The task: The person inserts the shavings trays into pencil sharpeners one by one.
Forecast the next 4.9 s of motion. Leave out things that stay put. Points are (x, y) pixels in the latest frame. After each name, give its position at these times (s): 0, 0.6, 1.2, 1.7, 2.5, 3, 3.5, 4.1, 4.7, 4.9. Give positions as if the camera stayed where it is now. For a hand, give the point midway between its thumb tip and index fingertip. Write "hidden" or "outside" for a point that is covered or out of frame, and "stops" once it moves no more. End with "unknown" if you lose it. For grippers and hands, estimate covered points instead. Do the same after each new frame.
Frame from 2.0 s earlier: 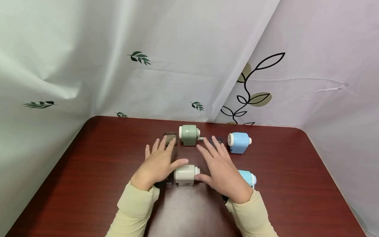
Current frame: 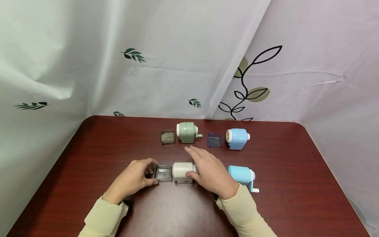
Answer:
clear gray shavings tray: (163, 173) (165, 172) (167, 174) (169, 174) (171, 174) (171, 174) stops
left hand: (154, 176) (155, 176) (158, 178) (161, 178) (165, 178) (168, 178) (169, 178) (170, 178) stops
right hand: (182, 162) (183, 168) (183, 171) (183, 171) unknown

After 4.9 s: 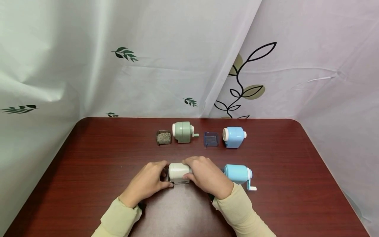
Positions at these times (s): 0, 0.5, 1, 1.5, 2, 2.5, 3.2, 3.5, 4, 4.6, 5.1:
left hand: (169, 179) (169, 181) (170, 180) (171, 181) (171, 181) (171, 180) (190, 168) (200, 171) (208, 173) stops
right hand: (179, 173) (179, 173) (179, 173) (179, 174) (179, 174) (188, 165) (227, 170) (228, 172) (232, 175) stops

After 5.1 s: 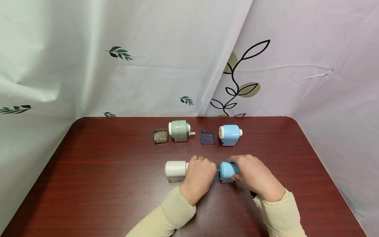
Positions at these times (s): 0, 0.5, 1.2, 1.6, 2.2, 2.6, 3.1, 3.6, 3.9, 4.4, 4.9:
left hand: (206, 173) (209, 180) (211, 180) (211, 179) (213, 177) (212, 174) (212, 175) (213, 174) (215, 175) (217, 176) (218, 175)

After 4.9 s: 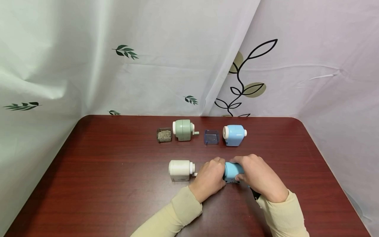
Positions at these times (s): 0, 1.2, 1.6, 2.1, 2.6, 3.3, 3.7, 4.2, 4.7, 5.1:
left hand: (222, 176) (223, 176) (230, 174) (171, 129) (158, 131) (157, 134) (158, 135) (159, 135) (161, 135) (163, 135)
right hand: (232, 174) (233, 174) (232, 174) (231, 160) (201, 129) (178, 123) (177, 127) stops

